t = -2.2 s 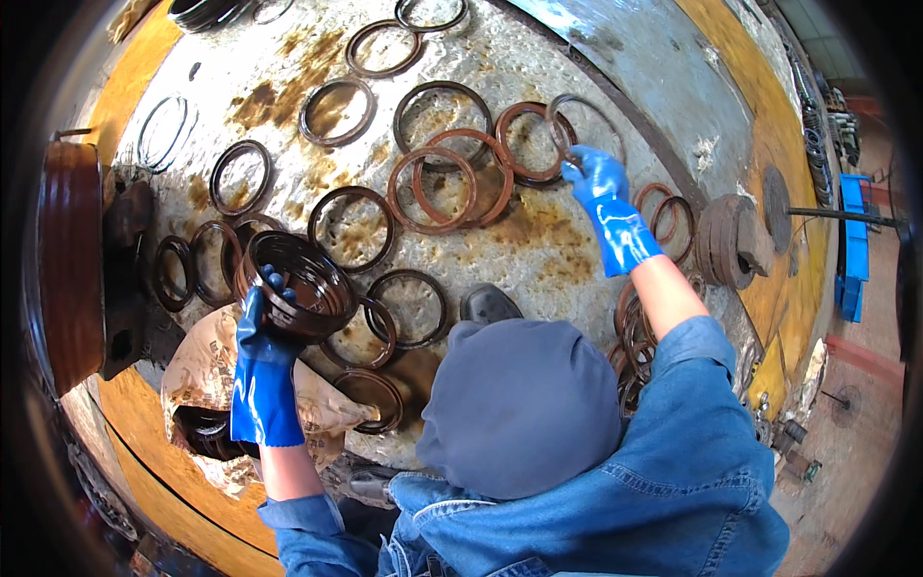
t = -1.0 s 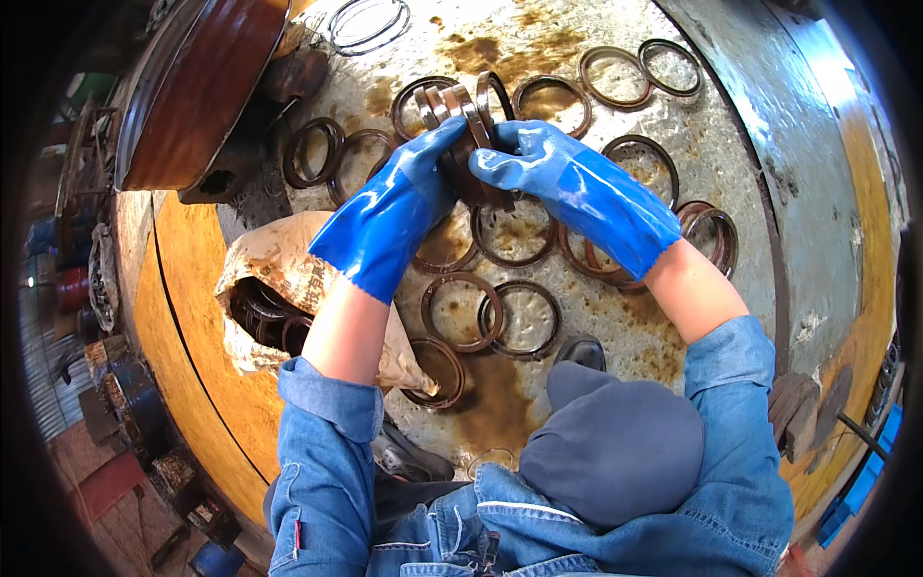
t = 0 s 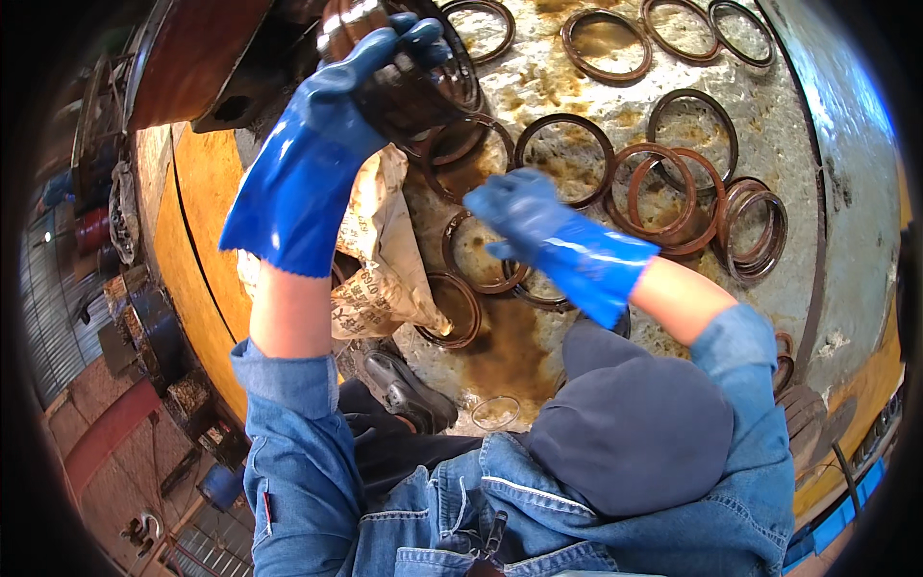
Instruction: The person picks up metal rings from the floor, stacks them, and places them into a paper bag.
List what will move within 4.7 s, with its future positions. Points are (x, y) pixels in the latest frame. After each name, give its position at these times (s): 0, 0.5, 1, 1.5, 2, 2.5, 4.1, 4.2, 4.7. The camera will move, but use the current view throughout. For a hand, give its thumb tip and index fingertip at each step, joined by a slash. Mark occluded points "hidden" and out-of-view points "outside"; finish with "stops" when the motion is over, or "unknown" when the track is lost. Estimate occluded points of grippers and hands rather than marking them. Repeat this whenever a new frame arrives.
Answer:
stack of brown metal rings: (401, 65) (400, 161) (470, 191) (462, 183) (473, 179) (472, 191) (450, 250) (459, 251) (434, 254)
black metal ring: (564, 160) (700, 143) (762, 136) stops
reddish-brown metal ring: (486, 251) (611, 170) (655, 159) stops
thin brown metal ring: (469, 159) (620, 86) stops
left hand: (380, 34)/(424, 10) (384, 153)/(405, 125) (473, 193)/(481, 181) (480, 190)/(489, 166) (439, 141)/(473, 150) (442, 171)/(466, 175) (434, 258)/(458, 234) (436, 255)/(467, 237) (411, 265)/(453, 247)
right hand: (510, 227)/(495, 191) (626, 131)/(621, 119) (576, 196)/(571, 173) (464, 250)/(451, 231) (459, 232)/(455, 216) (457, 247)/(451, 229) (446, 291)/(435, 269) (454, 290)/(445, 262) (430, 310)/(429, 277)

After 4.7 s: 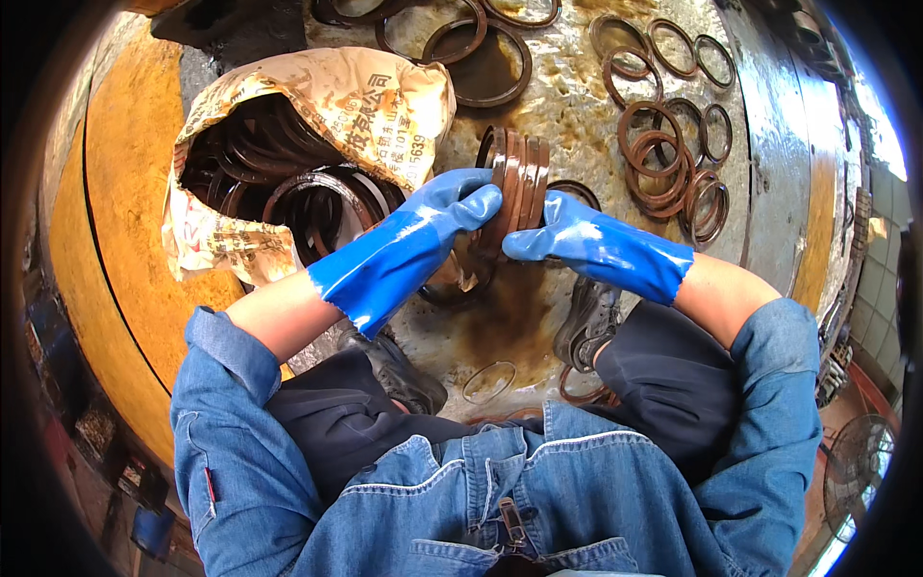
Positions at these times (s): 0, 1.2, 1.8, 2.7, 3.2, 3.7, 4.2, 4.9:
stack of brown metal rings: (513, 188) (520, 195) (529, 188) (518, 191) (538, 179) (514, 180) (509, 161) (508, 165)
dark brown metal ring: hidden hidden hidden (180, 222) (353, 193) (466, 154) (483, 154) (483, 157)
left hand: (505, 193)/(513, 186) (461, 159)/(473, 160) (212, 171)/(216, 177) (128, 221)/(135, 219) (327, 137)/(339, 143) (492, 162)/(475, 166) (500, 157)/(490, 169) (494, 158)/(503, 162)
right hand: (516, 247)/(489, 217) (521, 206)/(516, 184) (535, 187)/(529, 174) (518, 196)/(514, 178) (543, 172)/(530, 157) (500, 194)/(497, 173) (503, 172)/(491, 156) (501, 178)/(485, 158)

